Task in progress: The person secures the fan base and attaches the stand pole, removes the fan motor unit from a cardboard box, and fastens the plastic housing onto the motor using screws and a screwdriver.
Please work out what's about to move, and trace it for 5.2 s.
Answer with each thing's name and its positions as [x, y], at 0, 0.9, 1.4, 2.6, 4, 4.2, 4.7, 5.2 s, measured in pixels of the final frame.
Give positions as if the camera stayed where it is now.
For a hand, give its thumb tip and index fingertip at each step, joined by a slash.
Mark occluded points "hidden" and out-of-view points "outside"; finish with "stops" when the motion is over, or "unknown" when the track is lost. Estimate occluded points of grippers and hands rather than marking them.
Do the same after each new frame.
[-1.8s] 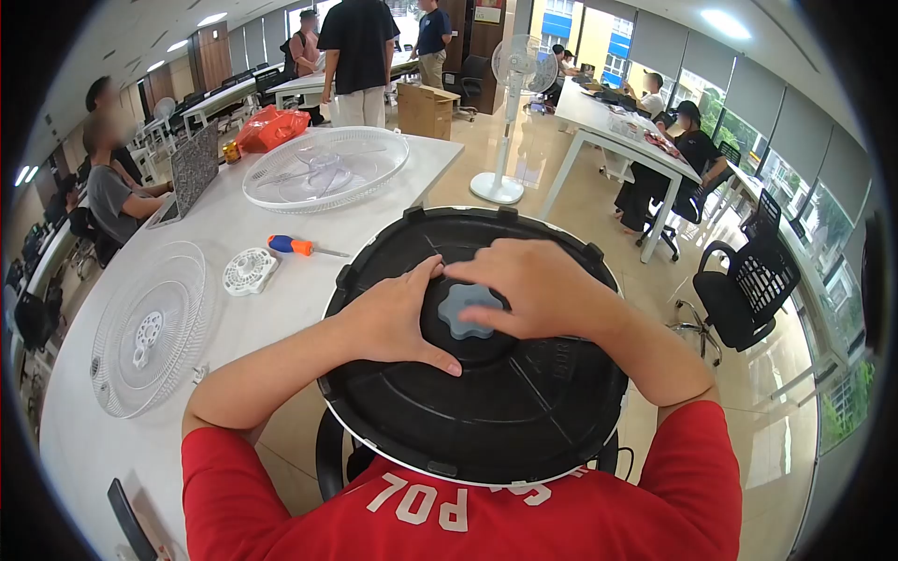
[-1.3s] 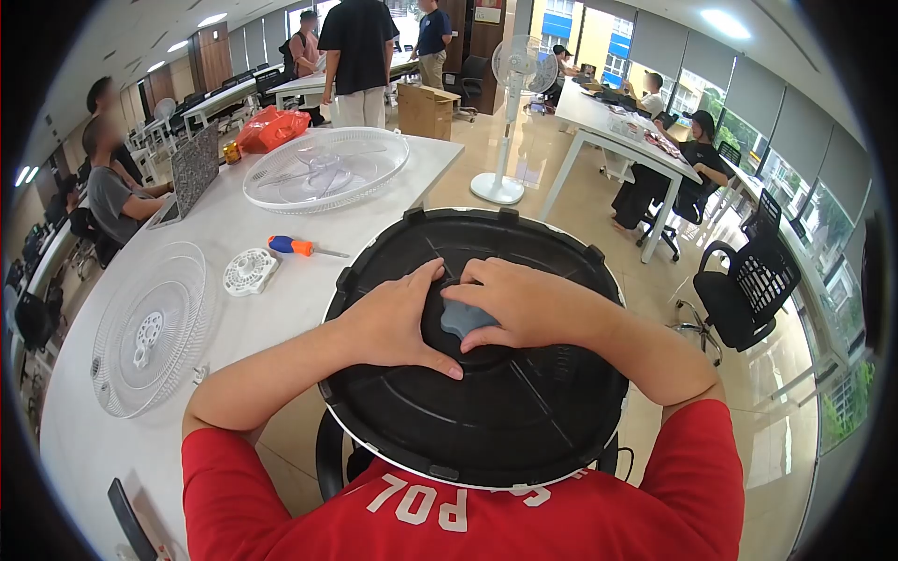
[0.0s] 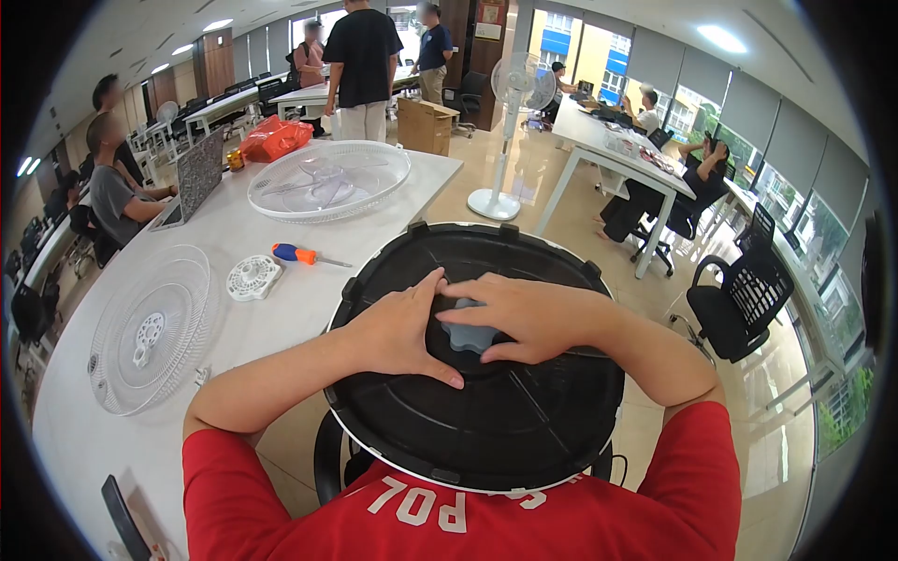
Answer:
right hand: [483, 356]/[445, 307] [468, 362]/[458, 317] [491, 358]/[462, 313] [472, 368]/[449, 318] [447, 358]/[457, 319] stops

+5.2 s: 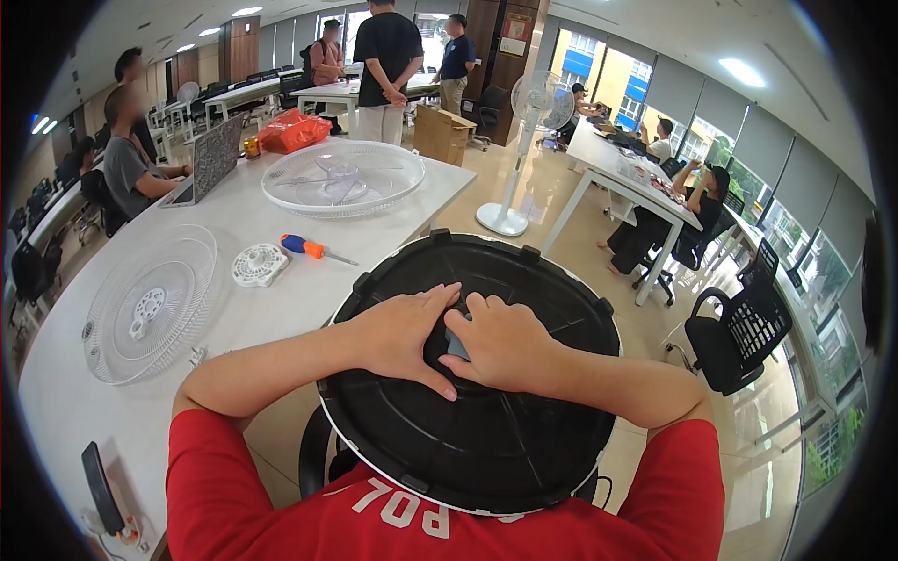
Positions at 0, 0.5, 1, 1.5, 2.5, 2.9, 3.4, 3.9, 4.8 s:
round fan base with white column and black underside: [469, 370] [470, 370] [470, 369] [471, 368] [471, 370] [471, 367] [472, 370] [474, 362] [487, 352]
left hand: [445, 394]/[456, 284] [446, 397]/[460, 298] [447, 396]/[461, 298] [446, 393]/[462, 299] [447, 393]/[465, 298] [448, 395]/[466, 299] [448, 397]/[464, 302] [446, 388]/[463, 296] [462, 374]/[481, 290]
right hand: [449, 363]/[461, 323] [449, 363]/[462, 323] [449, 359]/[460, 319] [449, 360]/[461, 320] [452, 374]/[463, 322] [482, 381]/[470, 323] [478, 380]/[473, 319] [580, 315]/[567, 278] [488, 367]/[487, 333]

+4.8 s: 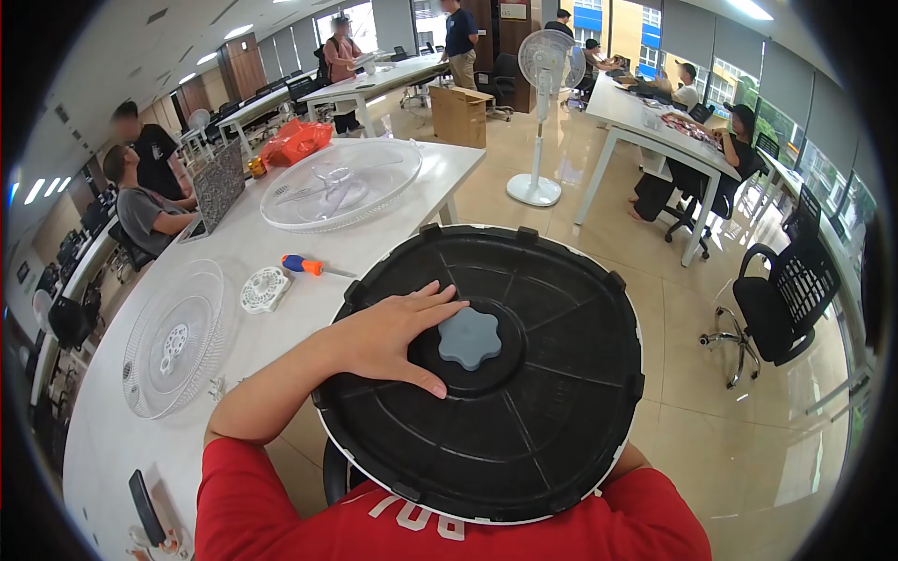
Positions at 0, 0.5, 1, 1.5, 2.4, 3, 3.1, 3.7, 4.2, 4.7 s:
round fan base with white column and black underside: [477, 367] [480, 372] [564, 216] [729, 89] [612, 252] [521, 310] [513, 315] [497, 336] [487, 342] [538, 348]
gray star-shaped knob: [469, 338] [469, 338] [589, 136] hidden hidden hidden hidden hidden hidden hidden
left hand: [439, 399]/[462, 300] [450, 406]/[500, 331] outside [494, 267]/[477, 200] [605, 258]/[605, 247] [547, 307]/[546, 303] [544, 309]/[542, 306] [541, 317]/[539, 317] [542, 327]/[542, 320] [505, 364]/[503, 345]
right hand: [484, 380]/[484, 341] [490, 386]/[482, 350] [572, 212]/[540, 194] [658, 92]/[627, 92] [622, 280]/[609, 263] [571, 310]/[565, 293] [564, 312]/[559, 295] [537, 321]/[541, 305] [523, 324]/[530, 304] [535, 312]/[518, 314]

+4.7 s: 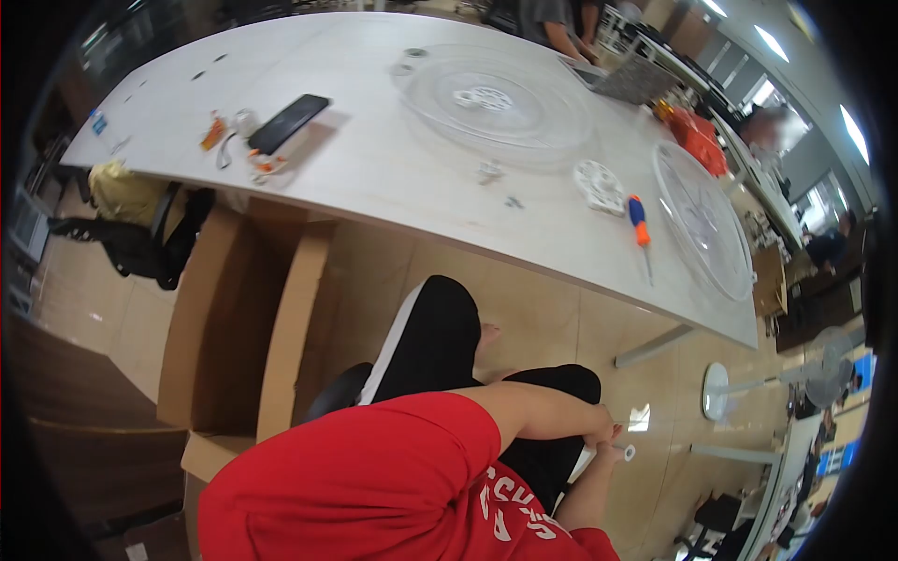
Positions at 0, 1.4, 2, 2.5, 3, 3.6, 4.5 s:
round fan base with white column and black underside: [586, 456] hidden hidden hidden hidden hidden [556, 436]
chrome metal pole: hidden hidden [304, 355] [284, 343] [269, 344] [225, 298] [336, 208]
left hand: [586, 444]/[600, 435] [260, 349]/[268, 350] [287, 363]/[286, 363] [285, 347]/[282, 346] [269, 344]/[267, 342] [235, 296]/[235, 294] [311, 166]/[334, 179]
right hand: [621, 444]/[616, 428] [439, 231]/[451, 236] [428, 221]/[468, 217] [428, 223]/[467, 220] [254, 349]/[250, 331] [244, 337]/[243, 314] [473, 177]/[475, 172]

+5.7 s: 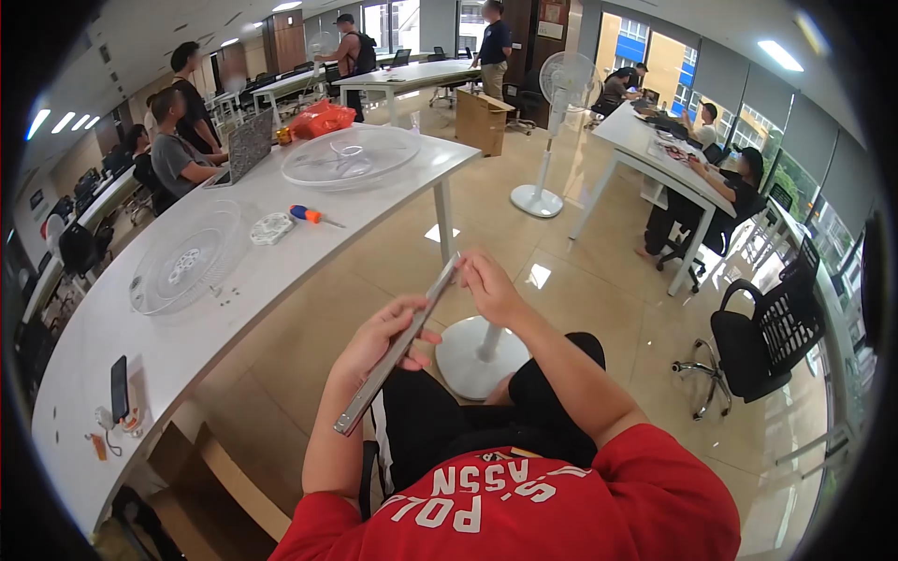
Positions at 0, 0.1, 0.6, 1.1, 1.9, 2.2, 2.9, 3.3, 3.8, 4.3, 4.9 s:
chrome metal pole: [398, 344] [423, 359] [489, 342] [520, 316] [512, 271] [507, 258] [507, 251] [503, 257] [512, 277] [505, 290] [512, 283]
left hand: [406, 308]/[421, 299] [430, 325]/[450, 324] [496, 343]/[498, 335] [516, 281]/[512, 286] [532, 256]/[525, 255] [530, 240]/[520, 239] [532, 232]/[521, 233] [530, 239]/[518, 238] [521, 279]/[513, 278] [513, 292]/[502, 289] [518, 286]/[515, 281]
right hand: [460, 273]/[467, 273] [482, 303]/[489, 297] [521, 356]/[534, 347] [532, 346]/[541, 337] [519, 301]/[528, 294] [510, 292]/[512, 285] [511, 292]/[509, 285] [508, 298]/[505, 292] [529, 283]/[522, 277] [519, 296]/[514, 293] [525, 299]/[518, 296]

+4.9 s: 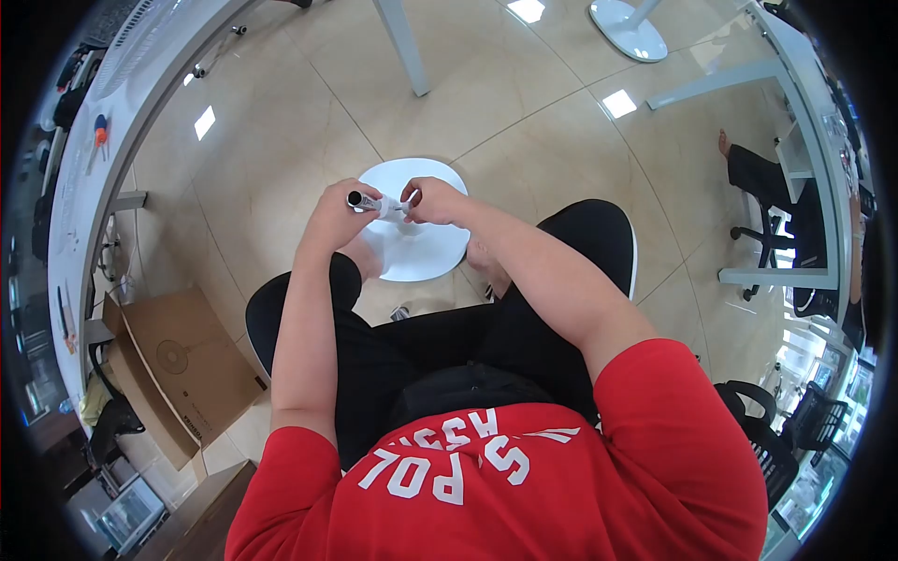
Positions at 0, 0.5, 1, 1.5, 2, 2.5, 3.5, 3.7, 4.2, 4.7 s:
right hand: [408, 223]/[406, 206] [404, 211]/[404, 206] [406, 195]/[400, 215] [401, 202]/[403, 225] [399, 201]/[403, 207] [404, 196]/[400, 209] [398, 203]/[401, 217] [401, 205]/[403, 223] [397, 198]/[399, 212] [403, 194]/[406, 206]

